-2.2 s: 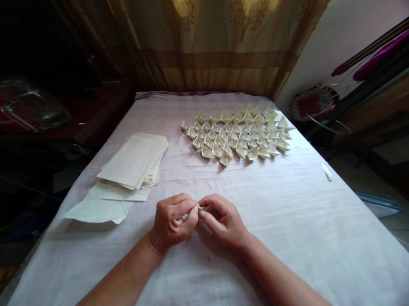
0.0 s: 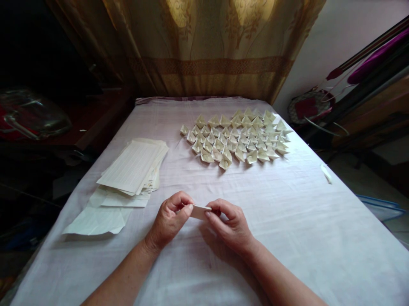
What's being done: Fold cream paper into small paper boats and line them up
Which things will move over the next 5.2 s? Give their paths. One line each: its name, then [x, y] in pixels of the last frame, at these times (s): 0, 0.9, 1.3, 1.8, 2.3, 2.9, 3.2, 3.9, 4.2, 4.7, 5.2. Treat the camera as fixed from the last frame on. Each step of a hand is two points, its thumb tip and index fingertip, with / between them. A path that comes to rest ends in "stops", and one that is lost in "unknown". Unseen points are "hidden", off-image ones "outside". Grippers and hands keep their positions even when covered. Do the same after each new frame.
folded cream paper boat: [200, 212] [202, 203] [202, 207] [203, 206] [202, 207] [201, 207] [202, 207] [203, 208] [201, 208] stops
left hand: [191, 206]/[191, 211] [193, 206]/[200, 202] [195, 215]/[201, 208] [200, 213]/[202, 209] [195, 206]/[193, 208] [194, 203]/[191, 205] [193, 202]/[191, 204] [193, 203]/[200, 197] [193, 203]/[195, 199] [190, 204]/[191, 207] [189, 203]/[192, 205]
right hand: [209, 211]/[208, 216] [211, 207]/[203, 208] [206, 217]/[202, 215] [206, 213]/[204, 213] [209, 204]/[211, 209] [208, 201]/[212, 206] [209, 200]/[212, 206] [211, 199]/[211, 203] [204, 202]/[209, 203] [206, 201]/[208, 204] [206, 201]/[205, 204]

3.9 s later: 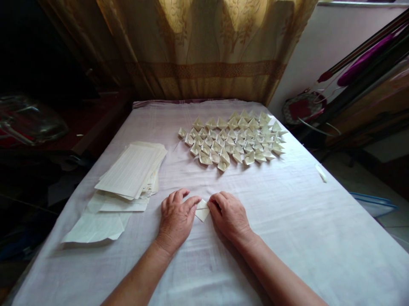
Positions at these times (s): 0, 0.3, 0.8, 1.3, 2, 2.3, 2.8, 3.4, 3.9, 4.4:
folded cream paper boat: [203, 210] [200, 210] [200, 208] [199, 208] [199, 206] [199, 207] [204, 209] [205, 207] [207, 204] [204, 199]
left hand: [192, 205]/[199, 199] [193, 205]/[194, 201] [189, 206]/[190, 209] [189, 206]/[191, 207] [188, 205]/[192, 204] [184, 205]/[193, 202] [201, 205]/[203, 204] [202, 202]/[202, 202] [205, 205]/[205, 206] [200, 194]/[197, 196]
right hand: [210, 201]/[210, 205] [203, 204]/[208, 204] [205, 203]/[207, 206] [205, 203]/[204, 206] [204, 203]/[204, 205] [205, 202]/[205, 205] [215, 203]/[213, 206] [219, 199]/[215, 200] [210, 202]/[210, 207] [206, 206]/[206, 205]

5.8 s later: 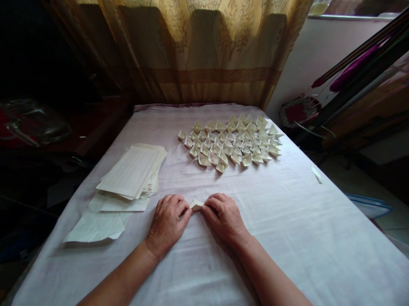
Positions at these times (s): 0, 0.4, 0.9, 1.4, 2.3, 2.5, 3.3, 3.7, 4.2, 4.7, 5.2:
left hand: [189, 208]/[188, 212] [189, 206]/[187, 210] [189, 206]/[187, 210] [189, 208]/[196, 202] [190, 207]/[195, 201] [188, 207]/[194, 201] [189, 208]/[195, 201] [191, 210]/[194, 201] [190, 208]/[195, 202] [189, 209]/[195, 213] [191, 209]/[197, 208]

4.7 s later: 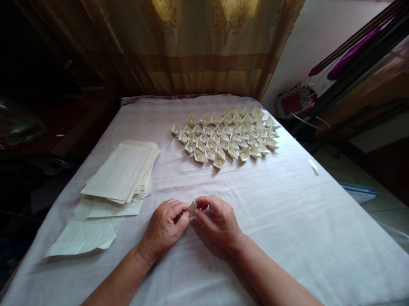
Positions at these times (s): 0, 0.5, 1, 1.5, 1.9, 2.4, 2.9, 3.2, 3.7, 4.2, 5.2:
left hand: [187, 210]/[193, 213] [188, 210]/[195, 209] [192, 212]/[197, 199] [184, 209]/[192, 200] [183, 208]/[190, 203] [182, 210]/[191, 204] [179, 219]/[193, 208] [181, 222]/[194, 212] [178, 222]/[194, 212] [184, 227]/[193, 220] [178, 225]/[194, 217]

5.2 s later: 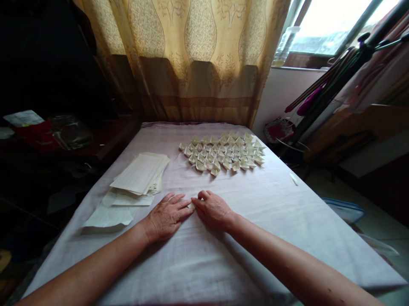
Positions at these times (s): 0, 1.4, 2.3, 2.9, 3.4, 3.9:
folded cream paper boat: [192, 205] [192, 204] [194, 182] [195, 188] stops
left hand: [181, 216]/[194, 211] [189, 205]/[185, 204] [197, 182]/[193, 187] [194, 184]/[192, 193] [197, 187]/[193, 193] [194, 185]/[193, 191]
right hand: [197, 207]/[193, 204] [199, 218]/[192, 212] [197, 180]/[197, 184] [197, 183]/[196, 189] [198, 185]/[199, 189] [197, 187]/[198, 192]

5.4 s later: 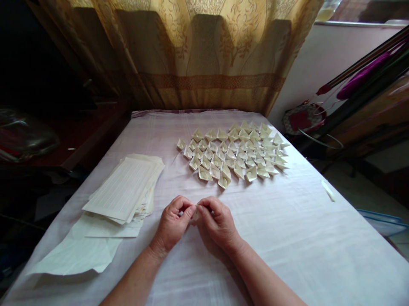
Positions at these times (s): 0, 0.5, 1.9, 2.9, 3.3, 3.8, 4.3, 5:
folded cream paper boat: [196, 214] [195, 212] [194, 206] [196, 206] [194, 202] [193, 204] stops
left hand: [195, 207]/[192, 213] [195, 206]/[190, 212] [185, 200]/[188, 203] [199, 209]/[193, 206] [195, 203]/[190, 206] stops
right hand: [201, 207]/[199, 212] [201, 207]/[198, 211] [199, 210]/[195, 206] [199, 209]/[203, 205] [200, 206]/[202, 197] stops

